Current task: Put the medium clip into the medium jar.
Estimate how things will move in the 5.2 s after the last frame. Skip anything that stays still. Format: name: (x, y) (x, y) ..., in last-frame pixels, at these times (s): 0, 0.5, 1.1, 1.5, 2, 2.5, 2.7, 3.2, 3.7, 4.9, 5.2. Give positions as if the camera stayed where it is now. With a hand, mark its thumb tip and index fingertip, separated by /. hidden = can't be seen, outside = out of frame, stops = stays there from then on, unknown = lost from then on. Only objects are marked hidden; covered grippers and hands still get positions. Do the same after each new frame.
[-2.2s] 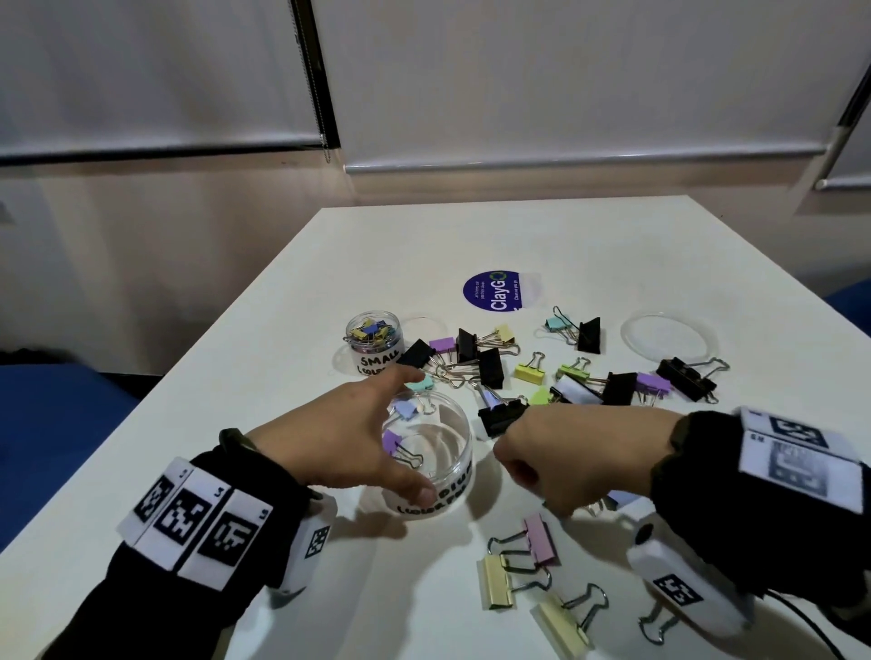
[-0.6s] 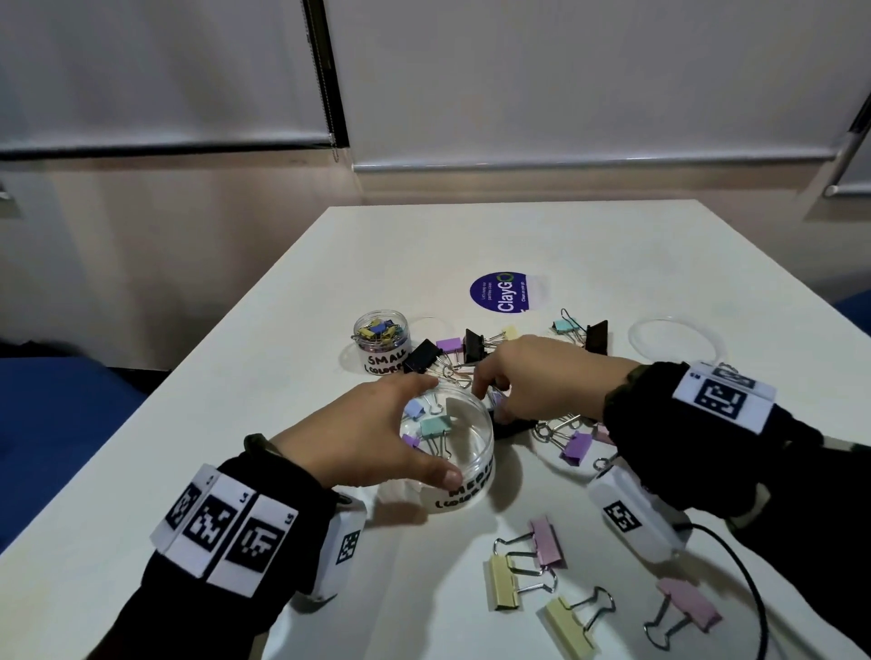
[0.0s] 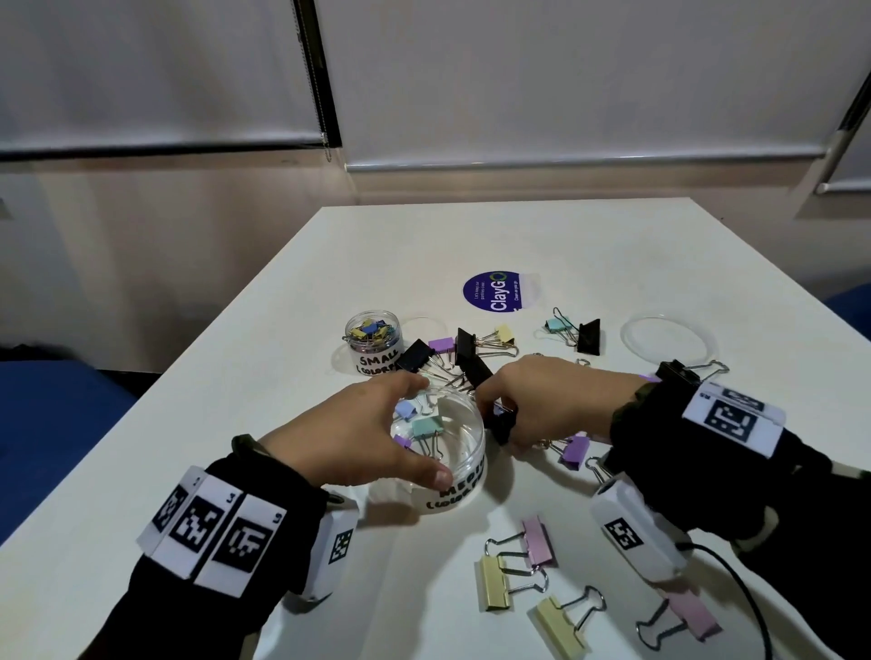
clear medium jar: (440, 453) (440, 452) (439, 451) (439, 453) (439, 453) (433, 457) (428, 459) (425, 464) (438, 460) (442, 477) (442, 474)
large black binder clip: (499, 422) (543, 367) hidden hidden hidden hidden hidden hidden (528, 385) stops
light blue binder clip: (490, 405) (490, 405) (488, 406) (472, 424) (454, 444) stops
purple binder clip: (574, 450) (574, 450) (574, 450) (574, 450) (574, 450) (574, 450) (574, 450) (574, 450) (574, 450) (482, 466) (458, 470)
left hand: (453, 481)/(434, 376) (453, 480)/(435, 377) (450, 483)/(433, 378) (450, 482)/(437, 385) (449, 479)/(433, 375) (443, 490)/(429, 380) (438, 494)/(423, 383) (437, 494)/(424, 380) (452, 493)/(434, 384) (443, 500)/(441, 412) (444, 498)/(441, 401)
right hand: (515, 444)/(484, 425) (545, 382)/(527, 359) (487, 409)/(476, 388) (415, 413)/(438, 400) (454, 371)/(454, 360) (534, 449)/(512, 434) (520, 424)/(507, 425) (390, 282)/(385, 274) (551, 412)/(547, 399) (434, 455)/(431, 456) (439, 443)/(444, 436)

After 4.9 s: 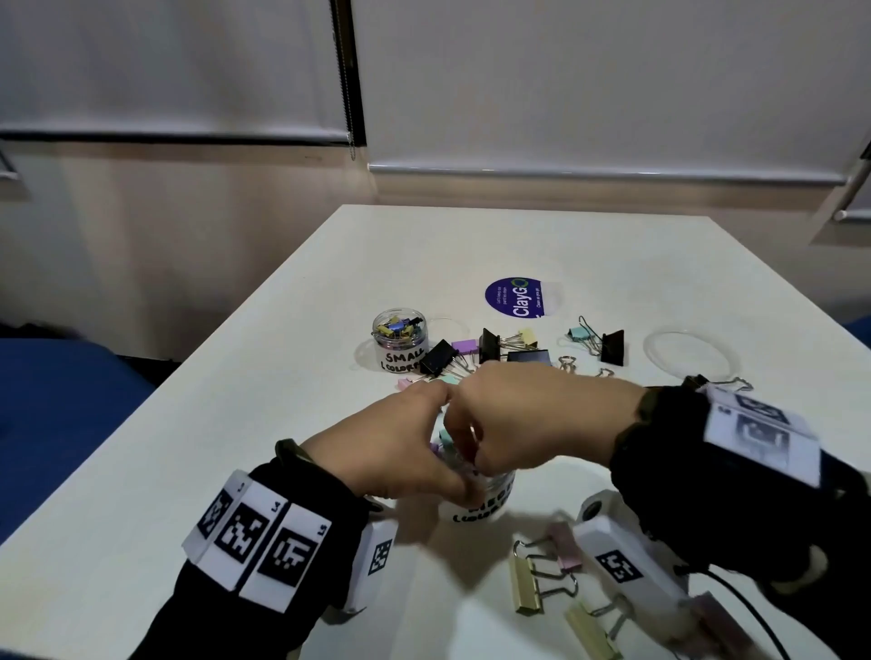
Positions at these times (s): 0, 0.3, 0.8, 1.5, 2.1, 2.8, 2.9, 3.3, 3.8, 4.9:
clear medium jar: (475, 476) (472, 472) (477, 461) (479, 465) (493, 464) (496, 465) (498, 466) (504, 466) (505, 472) (528, 467)
mint green binder clip: (451, 432) (451, 432) (451, 432) (446, 447) (452, 451) (469, 460) stops
purple binder clip: (513, 468) (490, 470) (495, 474) (506, 465) (513, 459) (523, 449) stops
pink binder clip: hidden hidden hidden (581, 531) (525, 421) hidden hidden hidden hidden hidden
left hand: (477, 498)/(474, 411) (477, 497)/(473, 400) (487, 501)/(465, 383) (484, 508)/(471, 373) (498, 522)/(485, 403) (501, 520)/(475, 392) (506, 521)/(477, 392) (488, 521)/(480, 384) (468, 502)/(486, 430) (513, 432)/(523, 405)
right hand: (468, 454)/(465, 454) (472, 442)/(477, 435) (566, 569)/(546, 529) (581, 519)/(571, 520) (511, 440)/(503, 425) (604, 443)/(593, 428) (637, 482)/(625, 459) (639, 501)/(643, 494) (478, 471)/(475, 461) (529, 579)/(522, 572)

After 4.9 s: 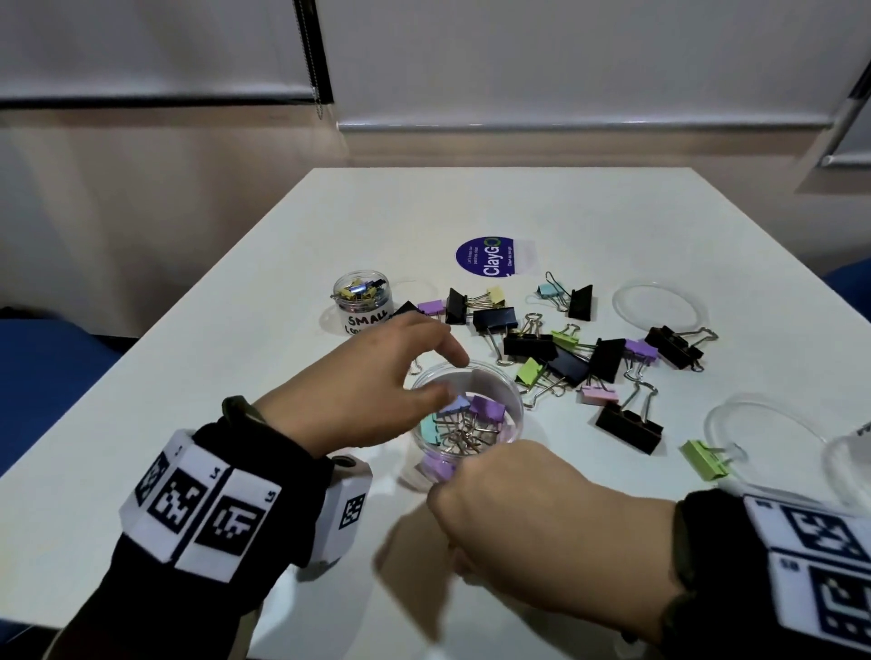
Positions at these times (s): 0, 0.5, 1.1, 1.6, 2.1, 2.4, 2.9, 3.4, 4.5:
pale yellow binder clip: (534, 577) (534, 577) (534, 577) (534, 577) (489, 426) (434, 411) hidden hidden hidden
left hand: (460, 386)/(472, 360) (386, 375)/(443, 342) (399, 421)/(422, 376) (468, 456)/(454, 332) (426, 407)/(448, 344) (387, 380)/(428, 374) (420, 362)/(439, 339) (487, 460)/(457, 332) (464, 450)/(451, 338)
right hand: (476, 526)/(471, 520) (472, 518)/(453, 500) (421, 409)/(412, 387) (547, 628)/(504, 532) (505, 432)/(466, 414) (447, 404)/(414, 396) (505, 390)/(476, 380) (702, 622)/(625, 534) (485, 371)/(491, 371)

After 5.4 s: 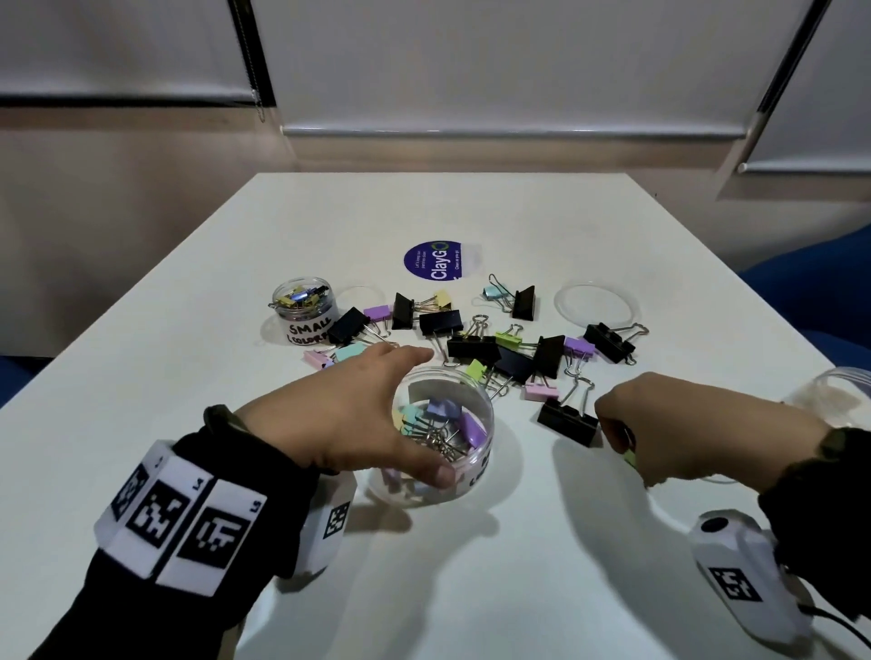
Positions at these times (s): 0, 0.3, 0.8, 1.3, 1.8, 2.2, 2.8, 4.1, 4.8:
clear medium jar: (438, 434) (439, 434) (443, 448) (440, 448) (442, 447) (429, 449) (427, 447) (430, 444) (434, 455)
light blue binder clip: (444, 410) (444, 409) (447, 414) (450, 420) (454, 426) (454, 426) (454, 426) (454, 426) hidden
purple binder clip: (472, 427) (472, 429) (475, 451) (471, 455) (465, 455) (465, 455) (465, 455) hidden hidden
lime green binder clip: (631, 459) (582, 446) (471, 418) (455, 476) (445, 473) stops
lime green binder clip: (475, 370) (475, 370) (475, 370) (475, 370) (475, 370) (468, 362) (453, 344) (452, 446) (452, 446)
pink binder clip: (540, 391) (540, 391) (540, 391) (540, 391) (540, 391) (540, 391) (540, 391) hidden (465, 419)
left hand: (446, 483)/(440, 343) (437, 503)/(432, 350) (429, 501)/(461, 373) (414, 501)/(461, 371) (441, 492)/(464, 358) (427, 491)/(450, 359) (429, 494)/(423, 360) (432, 485)/(451, 449) (445, 492)/(433, 366)
right hand: (654, 453)/(622, 450) (625, 455)/(614, 460) (464, 418)/(416, 427) (493, 395)/(415, 429) (535, 369)/(498, 363) (470, 371)/(467, 362) (446, 361)/(455, 340) (523, 393)/(542, 379) (458, 422)/(432, 429)

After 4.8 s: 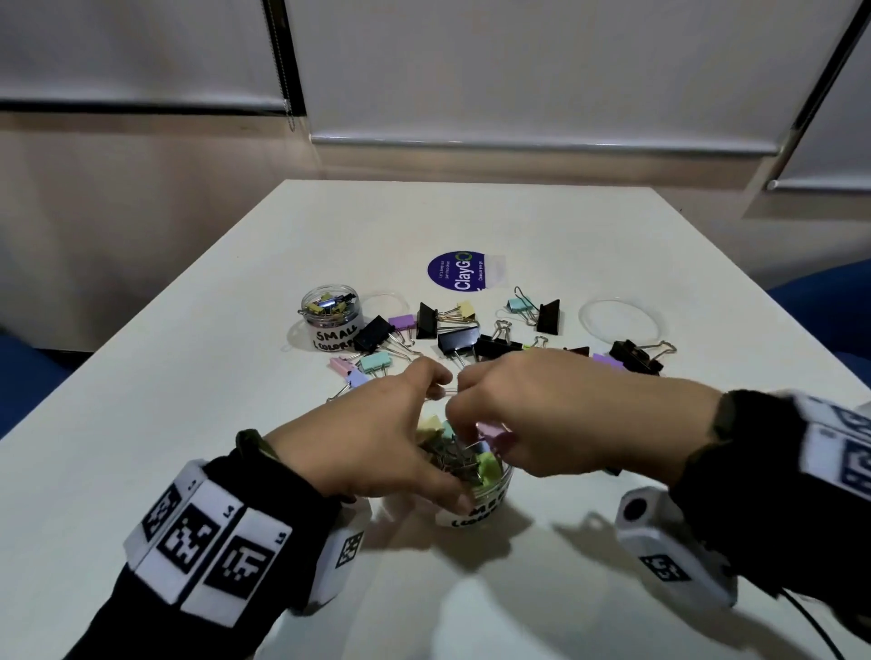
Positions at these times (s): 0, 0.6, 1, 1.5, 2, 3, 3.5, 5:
clear medium jar: (463, 469) (459, 461) (448, 451) (448, 451) (448, 451) (456, 453) (446, 442) (442, 442)
pink binder clip: (494, 434) (471, 429) stops
light blue binder clip: (358, 380) (358, 380) (359, 381) (361, 382) (388, 393) (452, 420) (436, 413) (436, 413)
left hand: (473, 508)/(461, 379) (475, 505)/(461, 376) (399, 385)/(396, 355) (353, 393)/(370, 382) (362, 388)/(369, 370) (446, 403)/(446, 401) (373, 331)/(379, 335) (372, 347)/(404, 347)
right hand: (487, 437)/(460, 443) (521, 352)/(504, 354) (463, 399)/(447, 389) (473, 402)/(448, 377) (469, 409)/(441, 374) (476, 419)/(455, 390) (473, 414)/(452, 384) (469, 411)/(447, 381)

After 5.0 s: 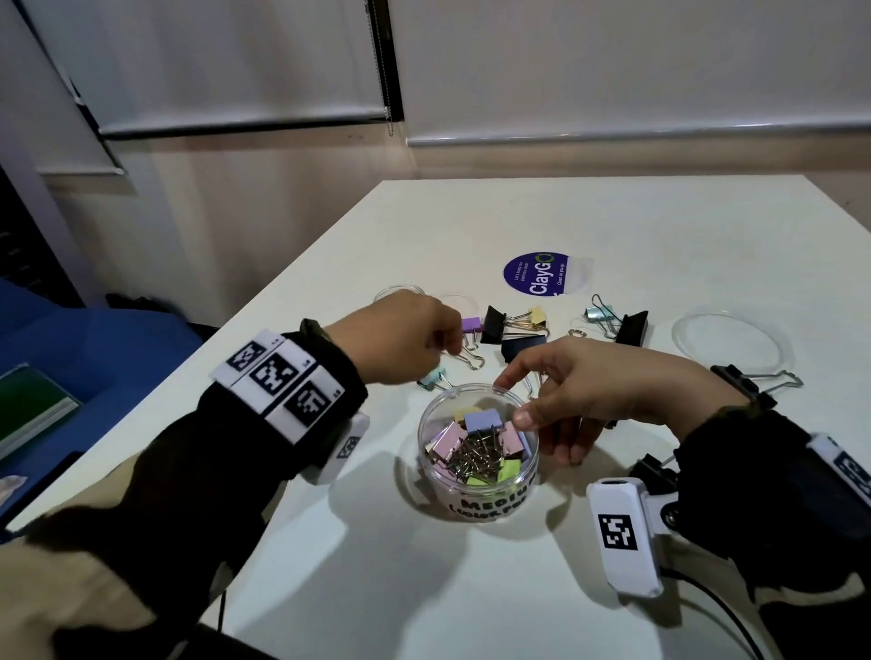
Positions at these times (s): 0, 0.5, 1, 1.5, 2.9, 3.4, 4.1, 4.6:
mint green binder clip: (431, 377) (431, 377) (457, 447) (463, 477) stops
purple binder clip: (471, 324) (471, 324) (471, 324) (471, 324) (484, 334) (476, 345) (497, 478) (501, 482)
left hand: (426, 347)/(459, 350) (423, 389)/(443, 364) (475, 473)/(454, 432) (453, 312)/(468, 304) (483, 333)/(496, 329) (496, 355)/(495, 337) (524, 418)/(501, 469) (472, 446)/(516, 466)

